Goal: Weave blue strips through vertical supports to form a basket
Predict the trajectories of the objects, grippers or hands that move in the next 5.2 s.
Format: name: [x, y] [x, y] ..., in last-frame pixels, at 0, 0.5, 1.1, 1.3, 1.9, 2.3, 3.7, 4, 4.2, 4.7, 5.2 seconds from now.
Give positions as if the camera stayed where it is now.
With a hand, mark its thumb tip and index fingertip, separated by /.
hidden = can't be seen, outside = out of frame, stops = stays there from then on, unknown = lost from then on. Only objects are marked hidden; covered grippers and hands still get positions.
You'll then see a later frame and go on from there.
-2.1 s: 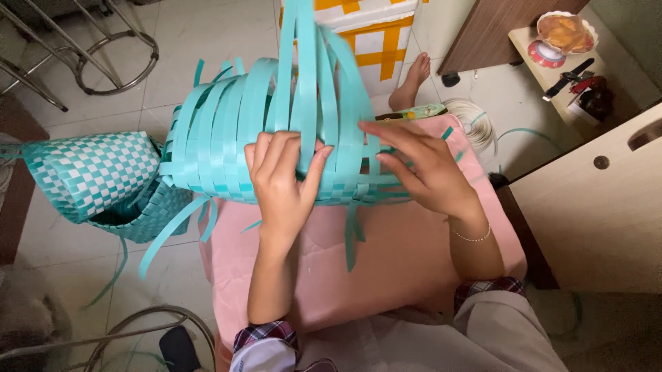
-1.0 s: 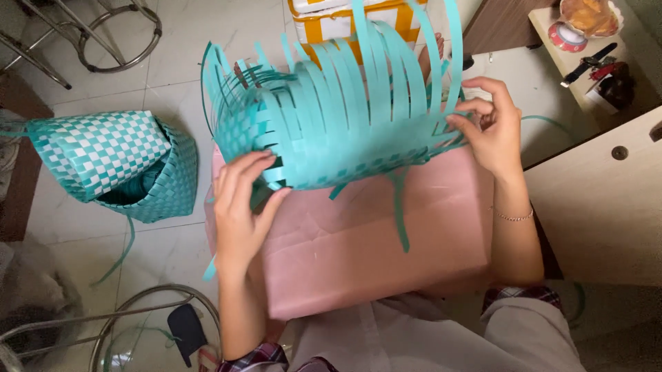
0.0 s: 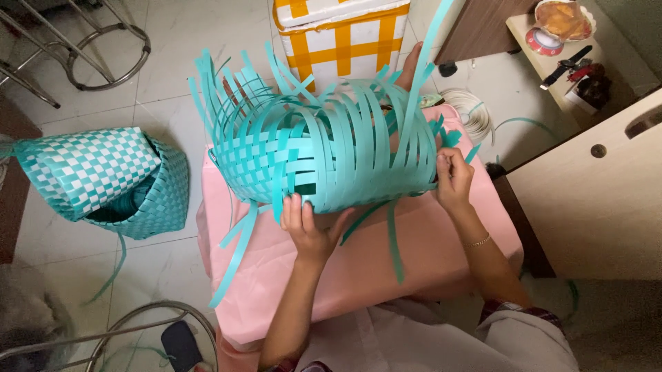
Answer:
unfinished turquoise woven basket: [326, 155] [327, 156] [340, 152] [333, 145] [328, 140] [329, 141] [335, 145] [330, 145] [332, 149] [330, 150] [327, 159]
left hand: [349, 210]/[307, 203] [351, 213]/[305, 212] [352, 203]/[305, 198] [349, 192]/[297, 187] [344, 179]/[301, 170] [345, 186]/[305, 178] [347, 193]/[306, 187] [347, 195]/[307, 183] [325, 216]/[295, 193] [311, 196]/[305, 167] [320, 226]/[318, 201]
right hand: [444, 156]/[436, 158] [437, 166]/[436, 175] [461, 183]/[458, 176] [453, 182]/[446, 159] [440, 179]/[440, 180] [453, 148]/[443, 139] [460, 162]/[457, 154] [446, 163]/[450, 154] stops

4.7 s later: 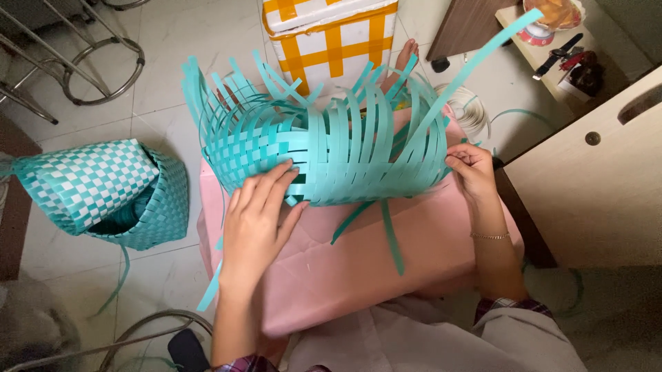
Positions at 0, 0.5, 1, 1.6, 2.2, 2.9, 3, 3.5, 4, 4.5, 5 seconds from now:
unfinished turquoise woven basket: [323, 153] [321, 162] [325, 162] [326, 159] [328, 148] [332, 142] [331, 143] [333, 147] [333, 150] [317, 149] [261, 160]
left hand: [304, 201]/[296, 172] [315, 230]/[311, 205] [334, 237]/[329, 228] [333, 215]/[326, 203] [334, 187]/[319, 173] [334, 175]/[319, 159] [335, 176]/[320, 160] [390, 195]/[391, 190] [437, 164]/[439, 107] [382, 149]/[368, 111] [269, 151]/[278, 144]
right hand: [444, 159]/[447, 150] [440, 159]/[444, 153] [443, 145]/[442, 138] [460, 136]/[452, 131] [475, 141]/[457, 131] [478, 148]/[467, 135] [464, 151]/[460, 139] [452, 151]/[457, 144] [450, 150]/[457, 141] [402, 131]/[417, 122] [328, 148]/[346, 138]

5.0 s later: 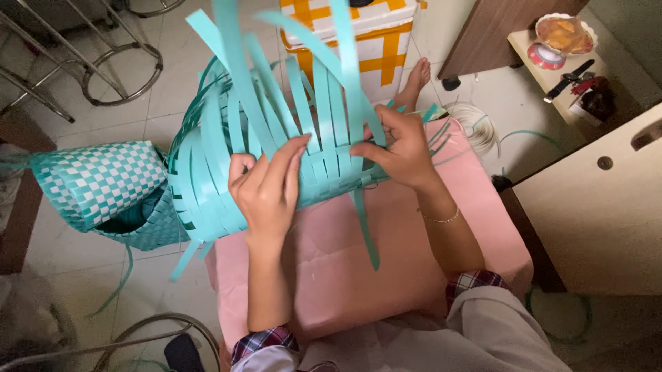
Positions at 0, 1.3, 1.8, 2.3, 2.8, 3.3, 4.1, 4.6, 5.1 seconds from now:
unfinished turquoise woven basket: [288, 155] [293, 184] [313, 173] [304, 171] [300, 168] [299, 165] [294, 166] [291, 163] [288, 164]
left hand: [298, 146]/[307, 140] [277, 206]/[299, 209] [218, 150]/[218, 126] [193, 151]/[222, 135] [195, 142]/[193, 131] [185, 141]/[186, 133] [177, 141]/[179, 135] [184, 136]/[180, 141] [179, 133]/[183, 142]
right hand: [350, 148]/[368, 140] [368, 182]/[389, 185] [403, 115]/[414, 138] [421, 118]/[421, 128] [410, 101]/[389, 115] [400, 121]/[394, 114] [398, 117]/[382, 107] [383, 114]/[385, 100] [388, 114]/[389, 101]

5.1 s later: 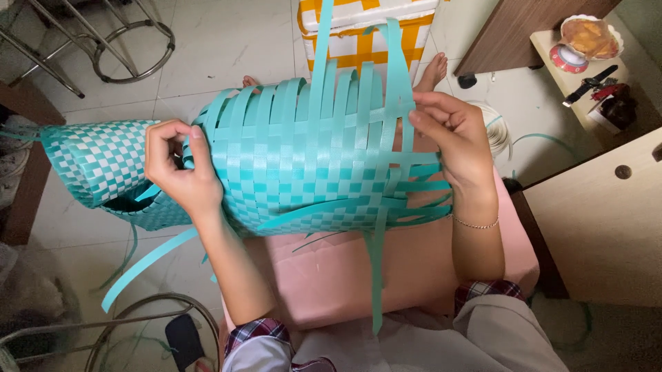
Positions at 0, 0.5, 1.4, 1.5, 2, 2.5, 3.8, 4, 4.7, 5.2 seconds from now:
unfinished turquoise woven basket: [302, 160] [298, 161] [300, 169] [300, 169] [301, 170] [294, 170] [303, 173] [294, 177] stops
left hand: [192, 122]/[196, 131] [188, 121]/[193, 133] [218, 128]/[207, 125] [214, 127]/[209, 125] [220, 121]/[222, 125] [210, 121]/[218, 124] [230, 129]/[215, 118] [300, 162]/[283, 139] [361, 222]/[320, 165] [355, 204]/[316, 166]
right hand: [410, 114]/[411, 100] [405, 124]/[409, 98] [407, 142]/[399, 119] [412, 145]/[399, 125] [412, 157]/[401, 149] [394, 131]/[380, 125] [388, 161]/[390, 159] [385, 162]/[396, 168] [388, 168]/[399, 175] [381, 219]/[392, 177]

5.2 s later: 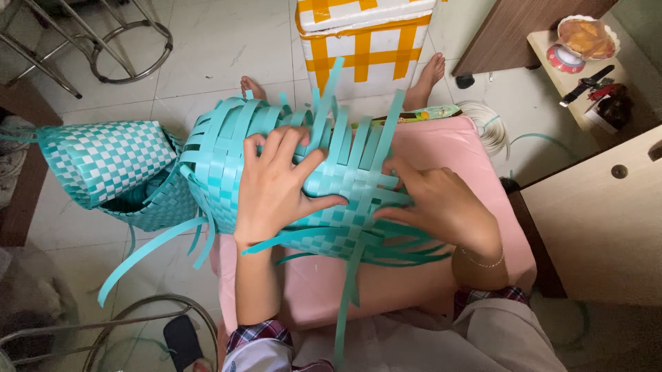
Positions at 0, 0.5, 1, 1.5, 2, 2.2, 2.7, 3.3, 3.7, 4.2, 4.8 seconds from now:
unfinished turquoise woven basket: [295, 178] [290, 177] [289, 177] [288, 180] [287, 176] [283, 171] [280, 174] [280, 171] [277, 170] [271, 166] [286, 172]
left hand: [352, 202]/[313, 165] [329, 169]/[312, 160] [323, 167]/[309, 162] [317, 167]/[309, 162] [317, 159]/[310, 161] [311, 160]/[299, 158] [304, 157]/[298, 158] [298, 155]/[294, 154] [298, 157]/[304, 134] [294, 142]/[293, 122] [307, 143]/[304, 132]
right hand: [378, 217]/[389, 175] [378, 209]/[382, 180] [385, 190]/[385, 182] [388, 193]/[393, 198] [389, 205]/[398, 196] [395, 206]/[406, 202] [398, 205]/[406, 209] [377, 183]/[374, 186] [374, 185]/[366, 188] [348, 166]/[352, 175] [349, 183]/[330, 174]

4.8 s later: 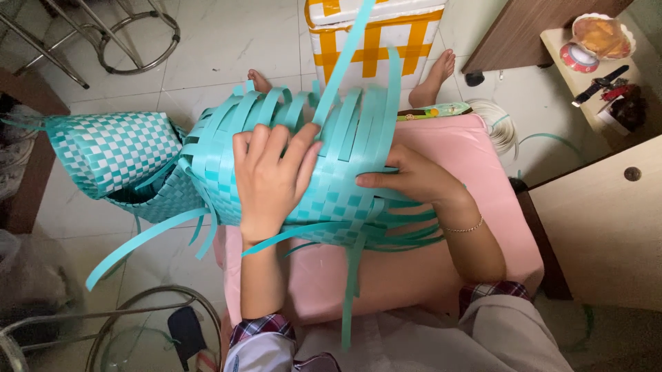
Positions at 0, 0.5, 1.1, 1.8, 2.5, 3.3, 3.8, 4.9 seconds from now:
unfinished turquoise woven basket: [295, 167] [309, 159] [340, 122] [326, 102] [341, 117] [340, 114] stops
left hand: [318, 139]/[315, 128] [223, 204]/[204, 125] [271, 159]/[282, 74] [283, 158]/[270, 115] [364, 177]/[383, 119] [369, 145]/[375, 119] [368, 143]/[373, 125] [366, 142]/[367, 120]
right hand: [358, 180]/[339, 170] [376, 162]/[368, 156] [424, 91]/[425, 93] [402, 113]/[434, 116] [403, 135]/[395, 129] [424, 135]/[418, 127] [423, 116]/[421, 95] [442, 143]/[447, 138]

